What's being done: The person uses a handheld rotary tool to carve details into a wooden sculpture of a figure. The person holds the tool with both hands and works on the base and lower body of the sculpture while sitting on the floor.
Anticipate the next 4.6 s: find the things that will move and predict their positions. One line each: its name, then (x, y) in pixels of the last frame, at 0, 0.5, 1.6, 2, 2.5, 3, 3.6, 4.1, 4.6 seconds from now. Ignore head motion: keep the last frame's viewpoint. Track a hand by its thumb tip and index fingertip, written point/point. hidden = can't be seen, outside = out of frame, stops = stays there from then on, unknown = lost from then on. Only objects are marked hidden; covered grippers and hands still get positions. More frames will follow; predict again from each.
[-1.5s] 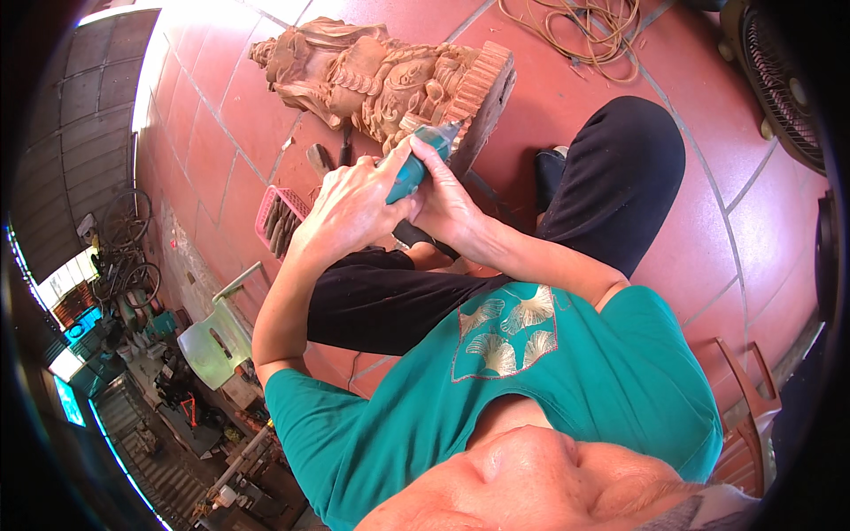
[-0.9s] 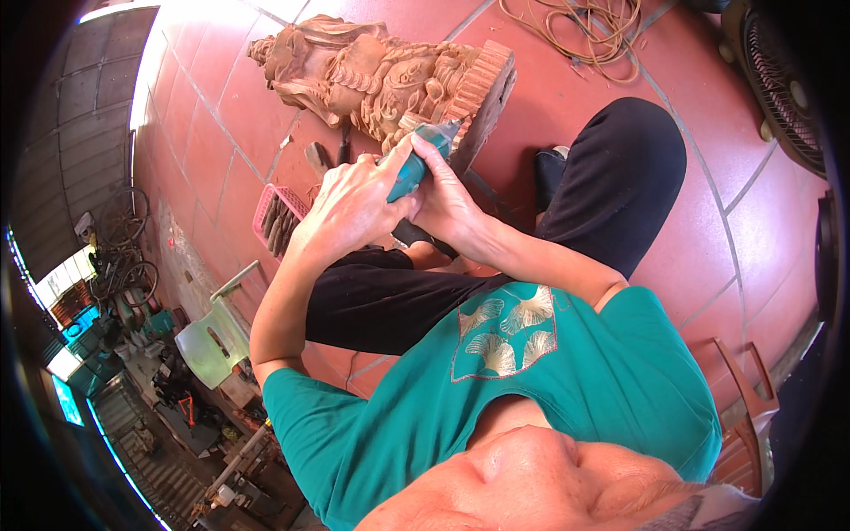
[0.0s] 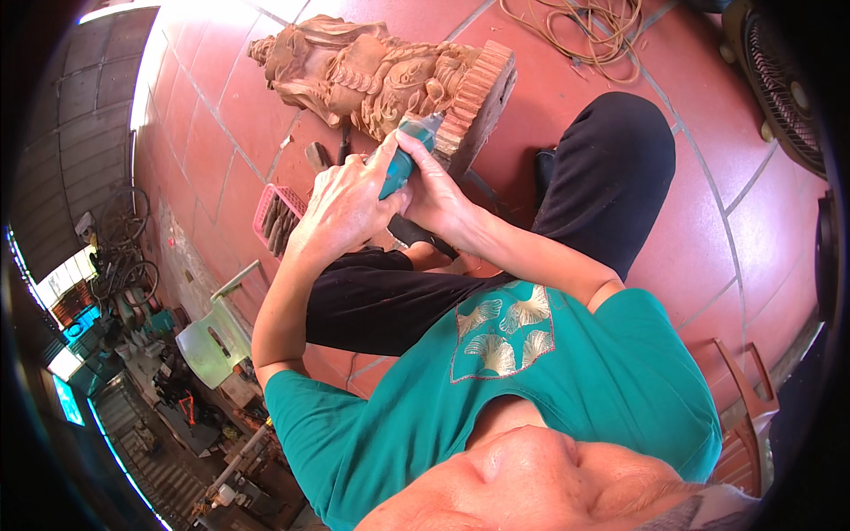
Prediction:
right hand: (402, 133)/(388, 142) (414, 134)/(397, 145) (423, 130)/(405, 139) (420, 128)/(403, 139) (414, 127)/(401, 137) (409, 128)/(394, 137) (405, 127)/(390, 136) (409, 126)/(394, 137) (421, 128)/(404, 139)

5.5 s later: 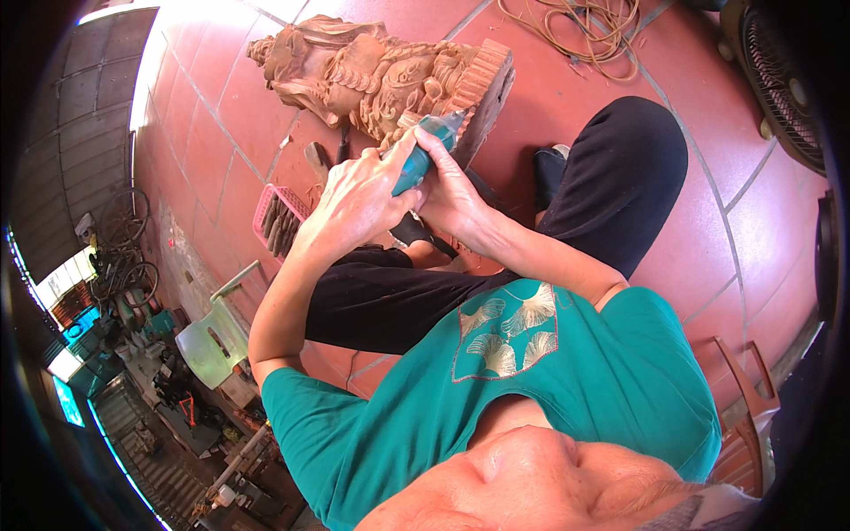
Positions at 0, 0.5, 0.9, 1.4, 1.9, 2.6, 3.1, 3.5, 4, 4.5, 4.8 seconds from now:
left hand: (414, 195)/(412, 127) (406, 194)/(400, 128) (405, 192)/(394, 126) (403, 190)/(393, 126) (406, 191)/(395, 126) (418, 196)/(414, 129) (417, 198)/(413, 130) (413, 196)/(405, 129) (406, 192)/(393, 128) stops
right hand: (423, 127)/(404, 138) (412, 126)/(399, 137) (406, 126)/(393, 136) (403, 126)/(389, 135) (408, 125)/(394, 135) (422, 129)/(405, 139) (423, 129)/(406, 141) (416, 129)/(400, 138) stops

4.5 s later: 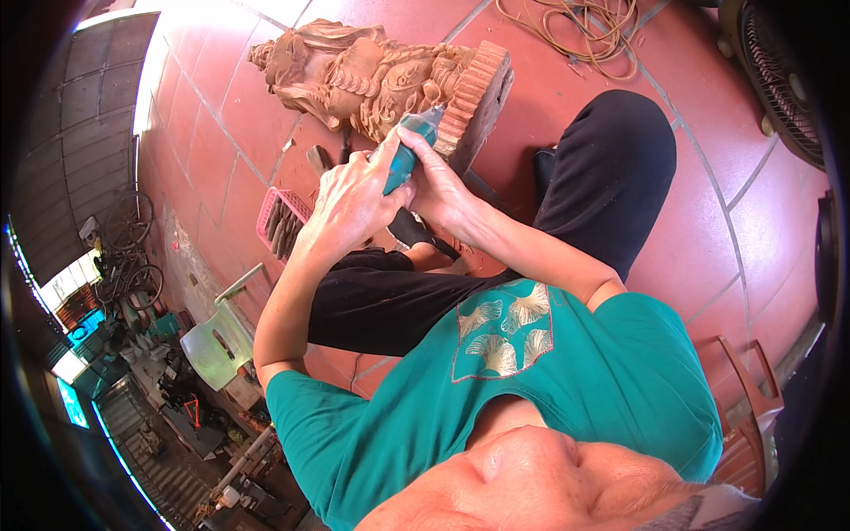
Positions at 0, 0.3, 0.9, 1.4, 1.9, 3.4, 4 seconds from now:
teal rotary tool: (410, 149) (413, 150) (422, 153) (413, 151) (410, 150) (427, 160) (429, 154)
left hand: (405, 193)/(391, 130) (406, 193)/(394, 132) (414, 199)/(408, 131) (409, 196)/(395, 130) (407, 194)/(391, 134) (422, 207)/(407, 143) (422, 198)/(412, 135)
right hand: (402, 128)/(389, 138) (408, 129)/(394, 138) (419, 131)/(403, 141) (408, 131)/(396, 140) (404, 130)/(391, 139) (419, 141)/(404, 150) (422, 134)/(409, 143)

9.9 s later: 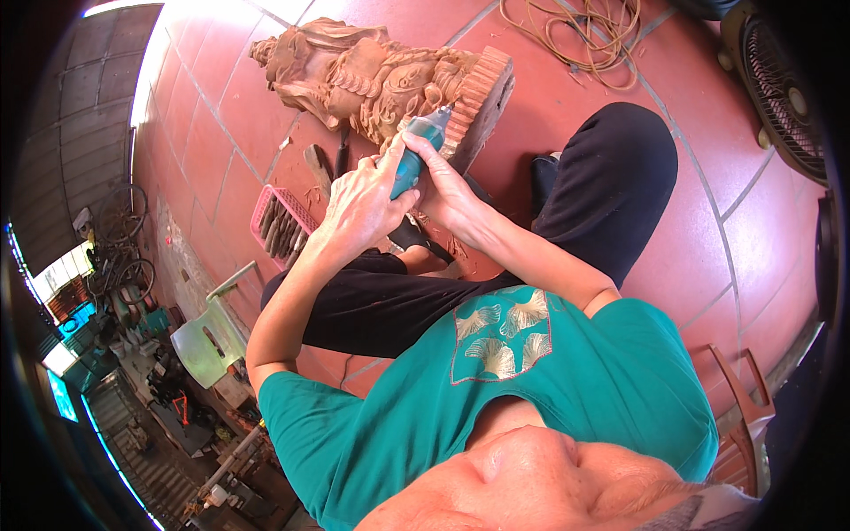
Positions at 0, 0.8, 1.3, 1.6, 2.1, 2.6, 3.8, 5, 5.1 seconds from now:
left hand: (413, 197)/(393, 137) (417, 198)/(400, 136) (422, 200)/(407, 138) (422, 200)/(411, 138) (417, 198)/(399, 135) (418, 199)/(404, 136) (416, 198)/(400, 136) (426, 193)/(416, 130) (427, 193)/(417, 130)

